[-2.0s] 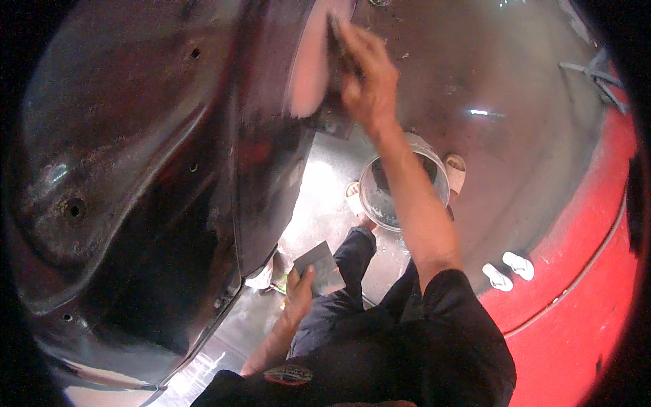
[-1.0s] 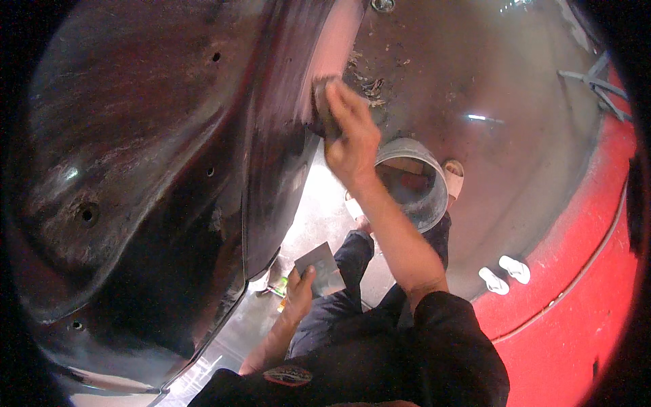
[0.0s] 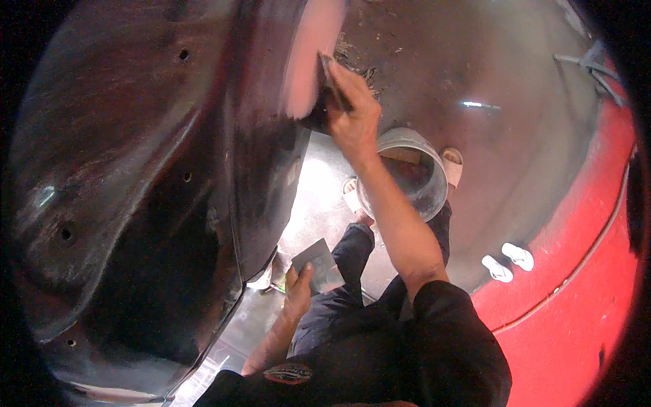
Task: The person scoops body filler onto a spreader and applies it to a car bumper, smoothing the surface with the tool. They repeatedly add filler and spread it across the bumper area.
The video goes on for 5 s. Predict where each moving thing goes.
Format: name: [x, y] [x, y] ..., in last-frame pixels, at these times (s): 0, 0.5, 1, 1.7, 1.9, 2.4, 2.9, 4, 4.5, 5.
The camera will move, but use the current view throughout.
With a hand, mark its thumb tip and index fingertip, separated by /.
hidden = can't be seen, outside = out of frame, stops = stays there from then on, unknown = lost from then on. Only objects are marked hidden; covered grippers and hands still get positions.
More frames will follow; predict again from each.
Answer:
wide metal filler spreader: [318, 266] [319, 266] [320, 266] [311, 245] [303, 237] [369, 247] [355, 251] [383, 248] [367, 258] [321, 256]
narrow metal filler spreader: [333, 81] [339, 102] [326, 91] [358, 259] [376, 273] [397, 251] [408, 254] [426, 261] [439, 245] [425, 215]
left hand: [307, 265]/[306, 256] [307, 265]/[310, 258] [309, 266]/[305, 257] [296, 252]/[289, 238] [287, 237]/[286, 222] [350, 245]/[344, 234] [336, 240]/[350, 229] [368, 247]/[357, 226] [345, 245]/[359, 229] [304, 254]/[299, 240]
right hand: [336, 98]/[333, 63] [349, 122]/[343, 93] [331, 100]/[328, 71] [364, 276]/[346, 261] [379, 297]/[359, 283] [406, 270]/[394, 255] [411, 276]/[397, 268] [429, 277]/[414, 262] [445, 266]/[428, 253] [428, 233]/[417, 211]

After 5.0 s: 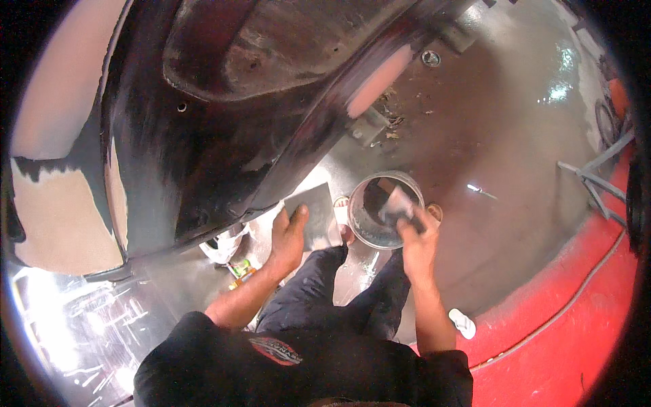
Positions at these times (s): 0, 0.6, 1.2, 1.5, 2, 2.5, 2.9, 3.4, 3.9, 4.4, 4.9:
wide metal filler spreader: [313, 218] [295, 239] [292, 236] [291, 236] [293, 237] [292, 234] [295, 235] stops
narrow metal filler spreader: [403, 210] [405, 61] [349, 111] [405, 94] [387, 68] [389, 96] [388, 65] [391, 98] [390, 68] [362, 112] [396, 59]
left hand: [304, 208]/[301, 200] [285, 231]/[291, 227] [281, 227]/[286, 224] [280, 228]/[284, 225] [282, 229]/[287, 226] [282, 225]/[287, 222] [285, 225]/[289, 223] stops
right hand: [401, 224]/[398, 205] [402, 77]/[405, 44] [356, 125]/[353, 89] [403, 106]/[404, 67] [395, 89]/[383, 52] [393, 112]/[379, 79] [394, 80]/[387, 50] [392, 121]/[379, 89] [404, 86]/[387, 53] [368, 131]/[355, 98] [398, 73]/[398, 37]

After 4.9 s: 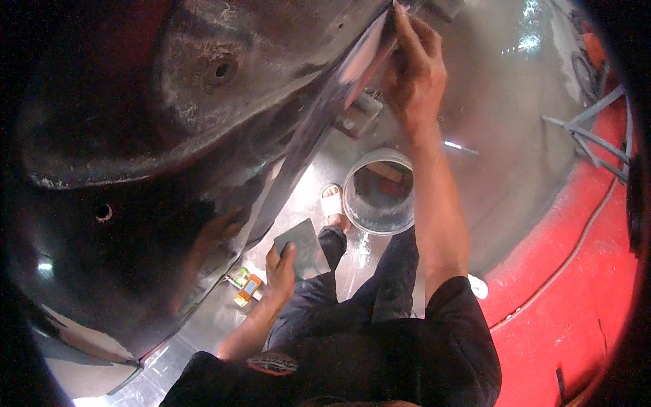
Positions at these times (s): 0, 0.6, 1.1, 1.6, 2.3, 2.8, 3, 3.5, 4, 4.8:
wide metal filler spreader: [302, 250] [298, 250] [301, 251] [300, 251] [301, 251] [300, 249] [301, 250] [302, 243] [310, 235] [295, 236]
narrow metal filler spreader: [395, 36] [345, 111] [408, 38] [355, 114] [368, 66] [416, 68] [417, 35] [338, 215] [417, 114] [352, 104]
left hand: [290, 244]/[293, 240] [287, 243]/[289, 239] [287, 245]/[290, 240] [288, 245]/[290, 241] [289, 244]/[291, 240] [289, 243]/[290, 237] [287, 244]/[290, 239] [303, 262]/[281, 233] [292, 233]/[286, 220] [307, 259]/[271, 228]
right hand: [397, 53]/[398, 8] [338, 131]/[333, 97] [409, 40]/[416, 2] [354, 138]/[341, 103] [370, 81]/[367, 43] [405, 83]/[416, 45] [418, 35]/[428, 4] [340, 240]/[332, 226] [410, 139]/[418, 104] [350, 133]/[348, 105]

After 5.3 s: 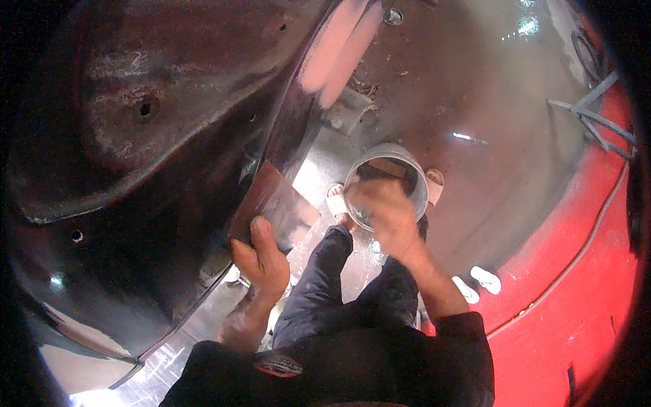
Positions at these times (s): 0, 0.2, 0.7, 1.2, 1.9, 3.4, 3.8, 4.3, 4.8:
wide metal filler spreader: [275, 209] [301, 231] [296, 235] [293, 233] [296, 238] [295, 241] [303, 247] [293, 236] [291, 229]
narrow metal filler spreader: [368, 193] [403, 53] [375, 29] [327, 114] [355, 54] [333, 108] [385, 38] [323, 179] [367, 219]
left hand: [265, 219]/[256, 200] [284, 233]/[282, 219] [281, 233]/[282, 224] [276, 232]/[279, 221] [279, 233]/[284, 228] [279, 238]/[284, 232] [285, 245]/[288, 236] [275, 237]/[271, 223] [278, 234]/[274, 219]
right hand: [373, 206]/[357, 186] [399, 70]/[401, 37] [378, 45]/[375, 10] [333, 125]/[328, 90] [364, 64]/[356, 30] [349, 130]/[338, 88] [386, 42]/[386, 7] [328, 212]/[317, 190] [364, 250]/[354, 228]

